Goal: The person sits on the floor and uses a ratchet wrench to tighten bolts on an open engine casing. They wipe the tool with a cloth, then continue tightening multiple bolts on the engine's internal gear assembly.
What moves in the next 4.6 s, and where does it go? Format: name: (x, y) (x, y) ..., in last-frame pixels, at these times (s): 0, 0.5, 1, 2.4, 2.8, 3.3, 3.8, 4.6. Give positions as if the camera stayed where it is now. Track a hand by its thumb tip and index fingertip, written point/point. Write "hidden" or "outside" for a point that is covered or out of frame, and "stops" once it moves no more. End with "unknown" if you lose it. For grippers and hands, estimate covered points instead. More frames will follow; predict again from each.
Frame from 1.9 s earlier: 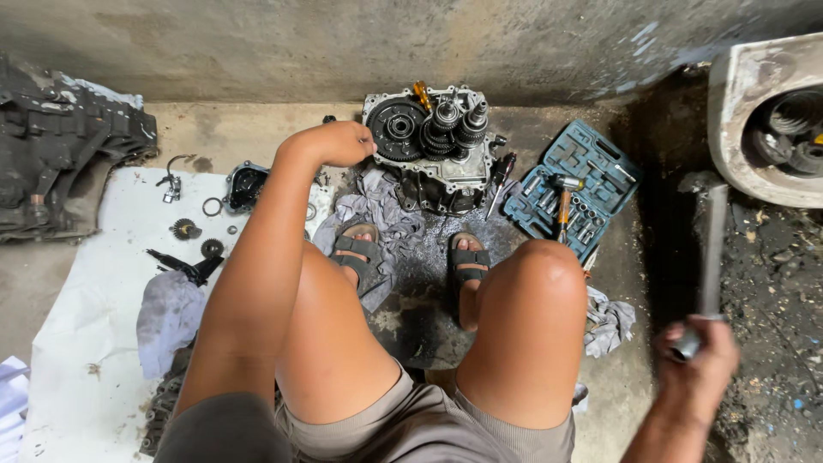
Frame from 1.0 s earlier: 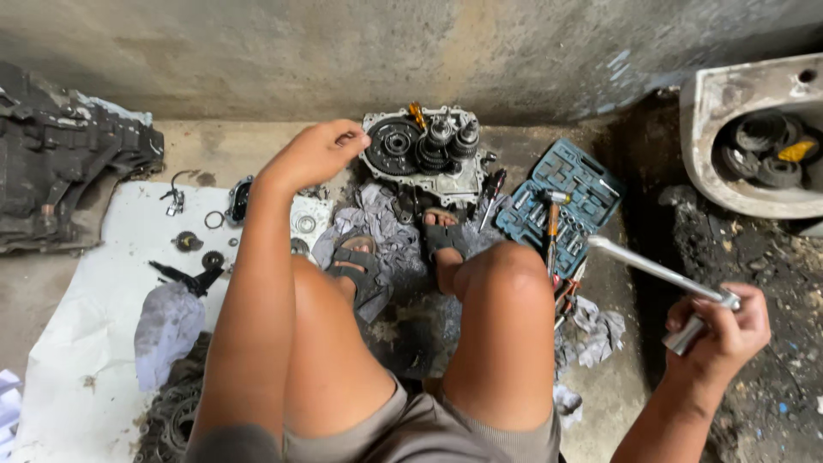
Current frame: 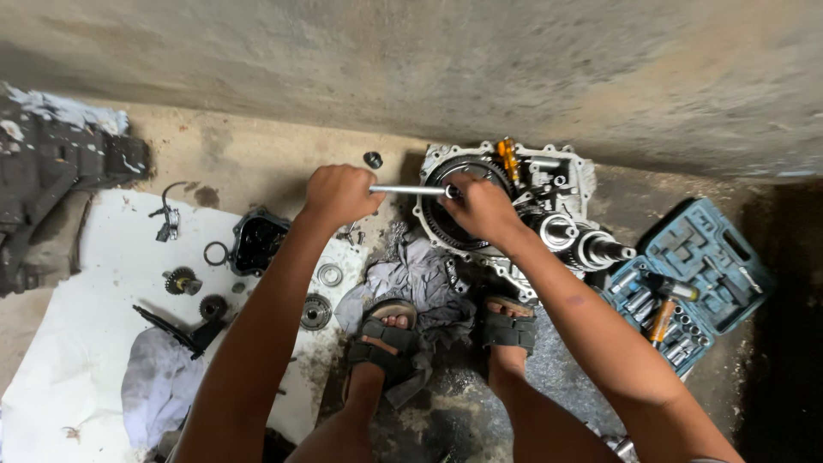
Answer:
steel T-handle socket wrench: (409, 190) (407, 175) (397, 184) (403, 200) (404, 194) (394, 201) (384, 203) (379, 202)
left hand: (385, 193)/(370, 192) (397, 163)/(379, 132) (390, 182)/(360, 163) (399, 208)/(358, 205) (406, 203)/(356, 204) (401, 213)/(350, 212) (387, 211)/(333, 215) (300, 166)/(314, 199)
right hand: (442, 200)/(449, 183) (438, 207)/(451, 200) (437, 206)/(444, 199) (432, 202)/(450, 187) (436, 194)/(449, 188) (417, 192)/(428, 189) (416, 204)/(418, 195) (410, 187)/(432, 201)

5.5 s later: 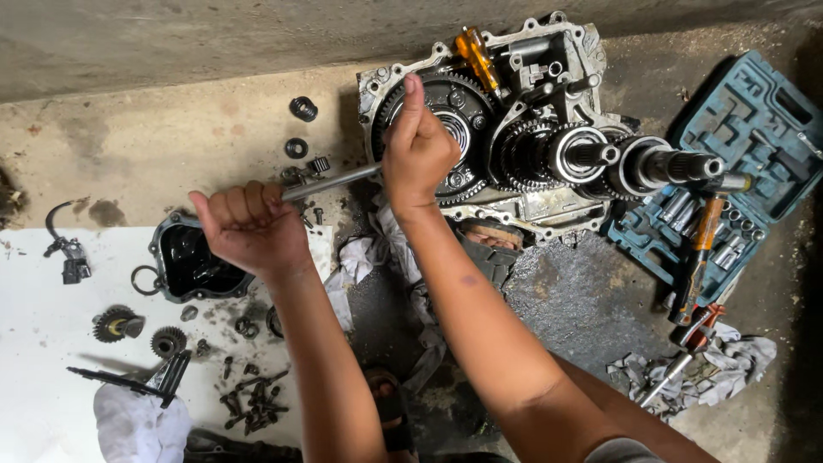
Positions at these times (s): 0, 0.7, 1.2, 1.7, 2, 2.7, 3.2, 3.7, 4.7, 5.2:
steel T-handle socket wrench: (334, 180) (336, 182) (332, 167) (353, 183) (380, 221) (319, 286) (342, 363) (302, 292) outside outside
left hand: (188, 200)/(233, 236) (202, 195)/(239, 231) (187, 165)/(224, 201) (220, 203)/(251, 238) (254, 233)/(281, 238) (230, 329)/(242, 362) outside (159, 429)/outside (377, 442)/outside (278, 451)/outside
right hand: (416, 84)/(393, 134) (400, 83)/(396, 130) (380, 49)/(389, 96) (412, 68)/(400, 118) (409, 124)/(408, 153) (375, 169)/(404, 160) outside unknown

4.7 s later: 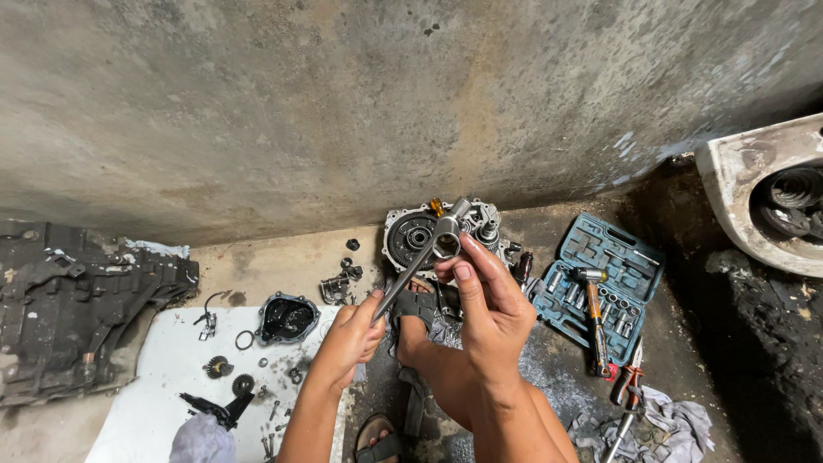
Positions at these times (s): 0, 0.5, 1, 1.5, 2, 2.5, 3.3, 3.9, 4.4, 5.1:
steel T-handle socket wrench: (414, 266) (392, 245) (377, 244) (318, 241) (310, 248) (351, 228) (456, 228) (421, 309) (370, 265) (373, 246)
left hand: (374, 292)/(363, 335) (346, 280)/(355, 319) (317, 279)/(328, 317) (281, 282)/(286, 322) (280, 304)/(296, 335) (326, 265)/(339, 288) (424, 271)/(394, 307) (391, 347)/(351, 383) (350, 288)/(318, 311) (362, 243)/(349, 238)
right hand: (460, 270)/(466, 239) (471, 255)/(471, 234) (462, 268)/(451, 247) (616, 283)/(618, 260) (621, 314)/(630, 294) (551, 279)/(556, 277) (634, 264)/(625, 258) (666, 371)/(649, 357) (473, 274)/(471, 243) (403, 247)/(411, 252)

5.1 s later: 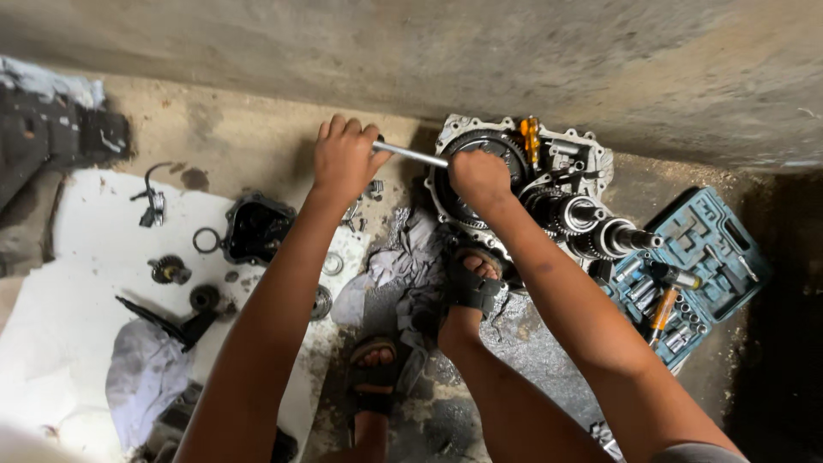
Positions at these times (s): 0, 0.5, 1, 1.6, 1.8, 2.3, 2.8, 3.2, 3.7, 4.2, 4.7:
steel T-handle socket wrench: (409, 153) (414, 162) (408, 159) (393, 162) (393, 169) (398, 175) (405, 159) (398, 174) (397, 183) (402, 189) (402, 199)
left hand: (396, 149)/(376, 133) (398, 168)/(371, 164) (404, 166)/(370, 162) (403, 166)/(362, 158) (400, 170)/(356, 173) (410, 169)/(359, 185) (403, 163)/(375, 159) (414, 182)/(365, 182) (408, 194)/(361, 194) (409, 200)/(361, 203) (411, 204)/(365, 213)
right hand: (452, 165)/(460, 173) (444, 160)/(460, 170) (436, 154)/(447, 156) (414, 152)/(440, 161) (416, 157)/(436, 165) (417, 159)/(439, 165) (422, 147)/(445, 157) (421, 156)/(442, 168) (429, 161)/(444, 173) (431, 170)/(444, 180) (433, 173)/(450, 185)

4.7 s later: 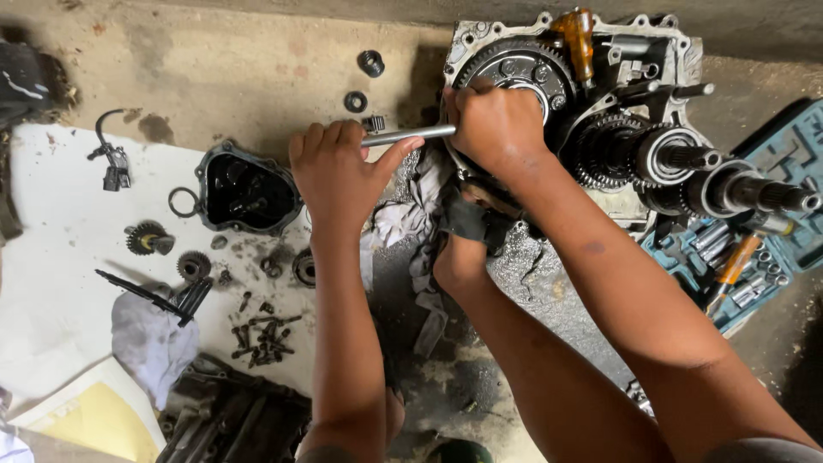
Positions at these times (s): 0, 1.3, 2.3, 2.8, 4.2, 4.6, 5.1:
steel T-handle socket wrench: (409, 134) (704, 310) (643, 354) (633, 334) stops
left hand: (418, 142)/(360, 156) outside outside outside (365, 365)/(358, 356) (336, 354)/(329, 342) (328, 231)/(316, 210)
right hand: (445, 97)/(470, 111) (724, 361)/(730, 369) (630, 370)/(623, 381) (605, 381)/(606, 394) (647, 380)/(644, 382) outside (564, 359)/(568, 355)

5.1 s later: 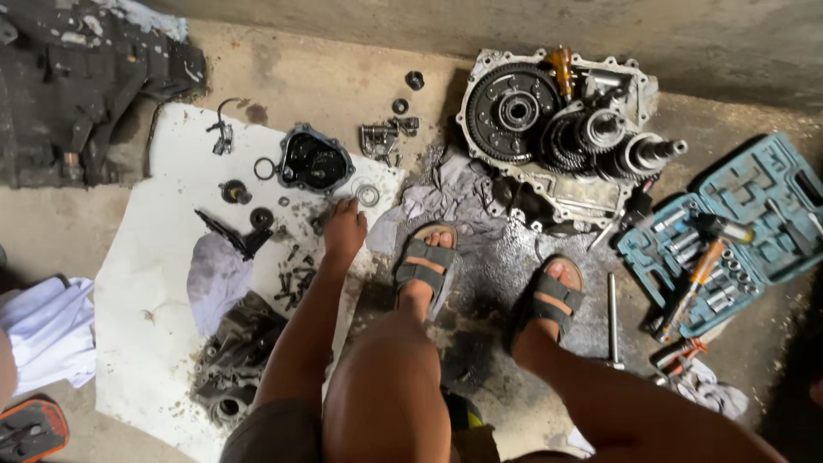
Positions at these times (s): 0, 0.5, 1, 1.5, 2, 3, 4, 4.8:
left hand: (366, 205)/(359, 188) (363, 189)/(358, 189) (353, 204)/(355, 206) (353, 192)/(351, 192) (362, 186)/(354, 181) (358, 183)/(359, 191) (603, 134)/(581, 86) (609, 177)/(584, 140)
right hand: (547, 329)/(553, 332) (525, 322)/(532, 326) (520, 327)/(527, 329) (519, 328)/(526, 328) (526, 328)/(531, 326) (525, 332)/(529, 327) (705, 119)/(746, 106) (623, 163)/(644, 154)

